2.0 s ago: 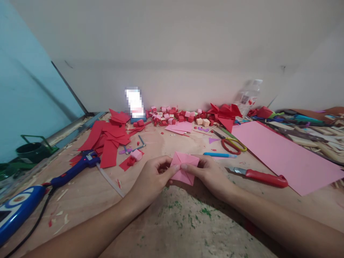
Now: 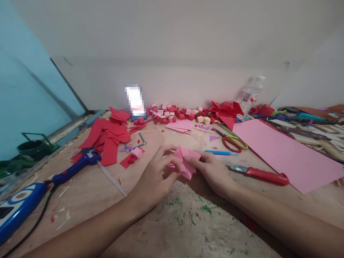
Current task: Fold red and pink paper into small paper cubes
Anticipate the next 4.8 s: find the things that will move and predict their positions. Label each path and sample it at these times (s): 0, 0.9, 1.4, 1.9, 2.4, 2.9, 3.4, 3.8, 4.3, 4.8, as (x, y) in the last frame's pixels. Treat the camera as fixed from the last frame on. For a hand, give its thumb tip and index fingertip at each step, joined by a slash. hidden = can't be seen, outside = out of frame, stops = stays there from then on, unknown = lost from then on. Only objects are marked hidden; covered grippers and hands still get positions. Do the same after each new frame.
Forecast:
small folded pink paper square: (185, 161) (184, 162) (183, 163) (190, 159) (189, 159) (191, 158) (179, 147) (177, 147) (178, 148) (177, 150)
left hand: (180, 170)/(183, 174) (178, 166)/(177, 157) (179, 164)/(178, 157) (180, 172)/(186, 169) (186, 173)/(187, 165) (186, 170)/(188, 169) (177, 156)/(175, 156) (177, 156)/(174, 157) (175, 155)/(175, 159) (175, 155)/(172, 158)
right hand: (182, 158)/(183, 166) (180, 164)/(184, 171) (179, 167)/(181, 171) (185, 159)/(183, 162) (183, 160)/(183, 172) (183, 159)/(187, 169) (191, 150)/(190, 142) (184, 156)/(183, 155) (185, 156)/(184, 158) (186, 157)/(189, 157)

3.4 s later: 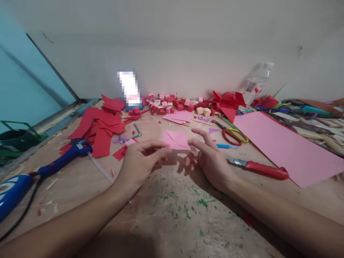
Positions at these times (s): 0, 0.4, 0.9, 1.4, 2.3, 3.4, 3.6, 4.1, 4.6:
small folded pink paper square: (176, 140) (173, 139) (175, 140) (174, 143) (185, 157) (180, 165) (182, 163) (185, 158) (180, 159)
left hand: (173, 150)/(171, 150) (173, 149)/(170, 150) (171, 148)/(170, 153) (171, 148)/(167, 152) (178, 158)/(180, 160) (179, 159)/(180, 166) (179, 160)/(179, 171) (180, 162)/(178, 177) (180, 168)/(175, 148)
right hand: (189, 143)/(188, 134) (180, 150)/(179, 148) (182, 149)/(180, 151) (182, 150)/(186, 150) (173, 167)/(171, 170) (177, 159)/(179, 160) (179, 155)/(180, 157) (184, 150)/(183, 150) (180, 152)/(179, 158)

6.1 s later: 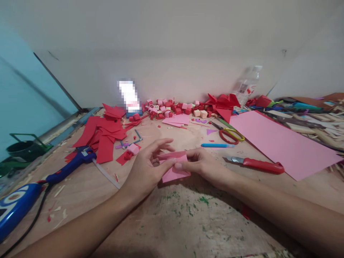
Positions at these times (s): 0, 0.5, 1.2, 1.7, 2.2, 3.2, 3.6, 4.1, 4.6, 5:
small folded pink paper square: (175, 166) (183, 153) (185, 159) (171, 143) (172, 143) (174, 147) (175, 149) (175, 151) (175, 149) (174, 154)
left hand: (176, 158)/(172, 142) (177, 165)/(181, 167) (179, 162)/(180, 164) (167, 145)/(164, 152) (170, 149)/(168, 150) (169, 148)/(167, 152) (171, 151)/(160, 145) (174, 150)/(173, 152) (175, 152)/(174, 156) (177, 156)/(176, 164)
right hand: (172, 168)/(173, 170) (180, 154)/(175, 153) (175, 159)/(179, 164) (187, 146)/(188, 140) (183, 150)/(184, 148) (181, 150)/(184, 153) (182, 150)/(190, 148) (178, 153)/(178, 152) (178, 152)/(179, 155) (175, 156)/(177, 157)

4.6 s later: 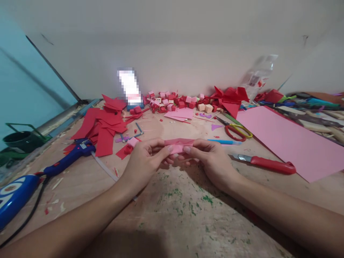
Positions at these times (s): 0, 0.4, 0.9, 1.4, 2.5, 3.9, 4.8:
left hand: (178, 148)/(177, 152) (180, 153)/(179, 161) (182, 156)/(180, 164) (180, 154)/(177, 164) (179, 152)/(177, 164) (172, 143)/(171, 152) (176, 144)/(174, 158)
right hand: (182, 148)/(182, 152) (178, 153)/(179, 154) (177, 154)/(176, 158) (179, 152)/(176, 158) (178, 156)/(174, 163) (184, 148)/(188, 148) (179, 153)/(180, 160)

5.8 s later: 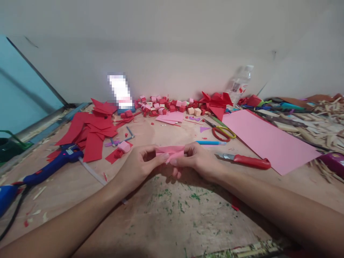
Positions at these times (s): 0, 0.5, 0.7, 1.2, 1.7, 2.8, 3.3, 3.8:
small folded pink paper square: (170, 153) (169, 156) (169, 158) (170, 157) (166, 153) (169, 157) stops
left hand: (172, 156)/(170, 163) (175, 159)/(175, 162) (173, 155)/(172, 165) (174, 155)/(172, 167) (167, 157)/(170, 167) (168, 156)/(169, 161) (167, 153)/(164, 158) (166, 154)/(165, 158)
right hand: (166, 161)/(169, 170) (167, 154)/(175, 166) (167, 155)/(176, 168) (167, 154)/(172, 162) (162, 161)/(168, 160) (168, 151)/(165, 156) (163, 160)/(163, 164) (167, 153)/(166, 157)

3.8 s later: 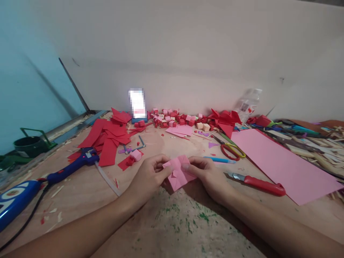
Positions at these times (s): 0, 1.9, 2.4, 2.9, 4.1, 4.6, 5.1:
small folded pink paper square: (179, 172) hidden hidden (184, 165) (184, 165) (184, 159) (176, 152)

